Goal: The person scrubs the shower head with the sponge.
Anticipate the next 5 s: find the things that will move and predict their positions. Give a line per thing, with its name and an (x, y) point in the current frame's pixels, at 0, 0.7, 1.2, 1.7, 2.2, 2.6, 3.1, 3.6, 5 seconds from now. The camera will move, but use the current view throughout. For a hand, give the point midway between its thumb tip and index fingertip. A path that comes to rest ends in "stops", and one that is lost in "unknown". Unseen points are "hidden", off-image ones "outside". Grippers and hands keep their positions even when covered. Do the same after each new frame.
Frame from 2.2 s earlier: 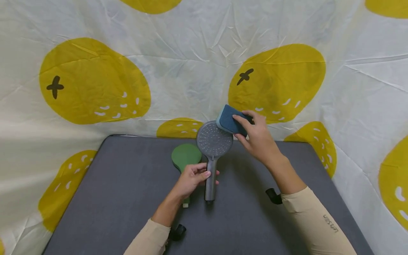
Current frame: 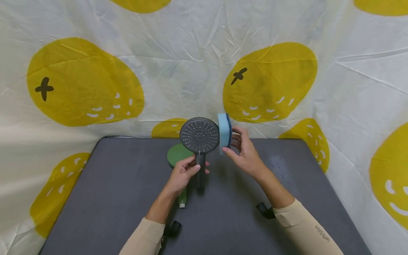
gray shower head: (200, 145) (210, 154) (206, 147) (202, 141) (206, 145) (203, 142) (203, 143) (204, 144) (203, 132)
blue sponge: (224, 132) (220, 127) (227, 126) (220, 143) (233, 127) (221, 140) (219, 137) (219, 128) (213, 150)
left hand: (207, 161) (207, 163) (209, 162) (210, 158) (214, 163) (214, 161) (216, 162) (216, 162) (212, 158)
right hand: (231, 138) (225, 131) (233, 132) (225, 149) (237, 132) (226, 143) (224, 141) (223, 134) (218, 155)

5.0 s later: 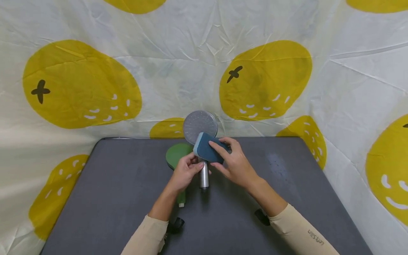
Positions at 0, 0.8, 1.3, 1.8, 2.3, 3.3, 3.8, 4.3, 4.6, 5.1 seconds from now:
gray shower head: (200, 131) (205, 150) (209, 152) (206, 146) (202, 145) (196, 146) (191, 147) (193, 144) (197, 147) (195, 149)
blue sponge: (210, 148) (212, 133) (211, 133) (217, 134) (224, 137) (234, 148) (240, 153) (238, 154) stops
left hand: (209, 156) (208, 160) (216, 164) (215, 164) (209, 165) (203, 156) (202, 157) stops
right hand: (215, 153) (218, 140) (217, 139) (222, 140) (231, 143) (241, 154) (245, 158) stops

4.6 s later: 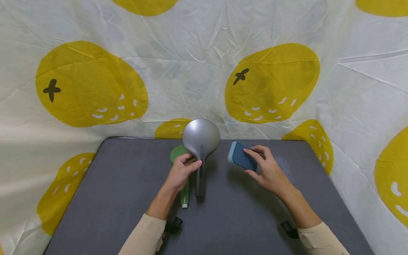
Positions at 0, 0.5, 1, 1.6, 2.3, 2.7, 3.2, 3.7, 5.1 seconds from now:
gray shower head: (201, 149) (200, 151) (200, 153) (203, 152) (198, 138) (196, 134) (203, 136) (204, 135) (200, 132)
blue sponge: (242, 157) (241, 157) (240, 158) (229, 155) (218, 168) (220, 179) (223, 152) (221, 154) (215, 149)
left hand: (206, 158) (204, 157) (205, 159) (203, 151) (199, 138) (196, 132) (204, 136) (204, 136) (197, 133)
right hand: (250, 163) (248, 162) (246, 163) (237, 162) (225, 172) (228, 183) (229, 156) (228, 158) (222, 154)

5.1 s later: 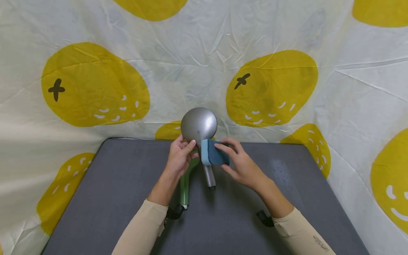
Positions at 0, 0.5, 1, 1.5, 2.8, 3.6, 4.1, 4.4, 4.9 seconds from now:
gray shower head: (201, 135) (194, 134) (200, 138) (198, 139) (195, 140) (197, 144) (197, 137) (194, 134) (199, 134)
blue sponge: (215, 152) (217, 178) (216, 170) (217, 158) (212, 175) (213, 162) (211, 166) (214, 168) (213, 156)
right hand: (222, 157) (225, 181) (223, 173) (223, 163) (221, 178) (221, 166) (219, 172) (221, 172) (220, 160)

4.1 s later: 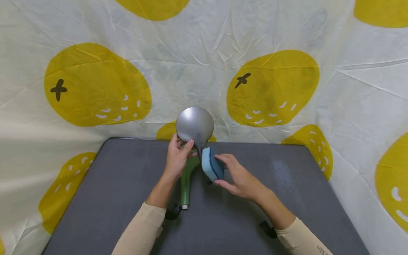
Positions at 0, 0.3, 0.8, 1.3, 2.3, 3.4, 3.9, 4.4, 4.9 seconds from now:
gray shower head: (198, 135) (195, 133) (200, 133) (200, 133) (193, 130) (206, 135) (205, 137) (199, 141) (190, 142)
blue sponge: (212, 164) (215, 166) (214, 155) (214, 153) (214, 169) (216, 154) (216, 159) (221, 165) (236, 161)
left hand: (194, 136) (192, 134) (194, 133) (197, 134) (189, 132) (201, 140) (200, 142) (201, 142) (203, 146)
right hand: (220, 170) (222, 171) (220, 159) (221, 158) (221, 172) (222, 159) (222, 164) (228, 172) (244, 168)

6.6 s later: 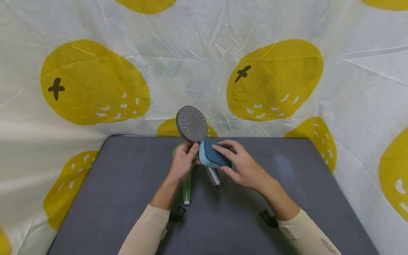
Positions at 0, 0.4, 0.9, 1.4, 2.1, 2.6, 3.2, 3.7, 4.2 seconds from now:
gray shower head: (196, 135) (193, 134) (202, 135) (202, 135) (203, 135) (201, 134) (192, 131) (187, 128) (183, 128)
blue sponge: (215, 154) (219, 167) (219, 155) (219, 155) (216, 157) (218, 178) (216, 174) (217, 160) (217, 162)
left hand: (203, 143) (202, 142) (208, 144) (207, 143) (208, 145) (205, 137) (198, 132) (194, 131) (191, 131)
right hand: (220, 159) (225, 171) (225, 160) (226, 161) (222, 163) (223, 182) (223, 179) (223, 165) (225, 165)

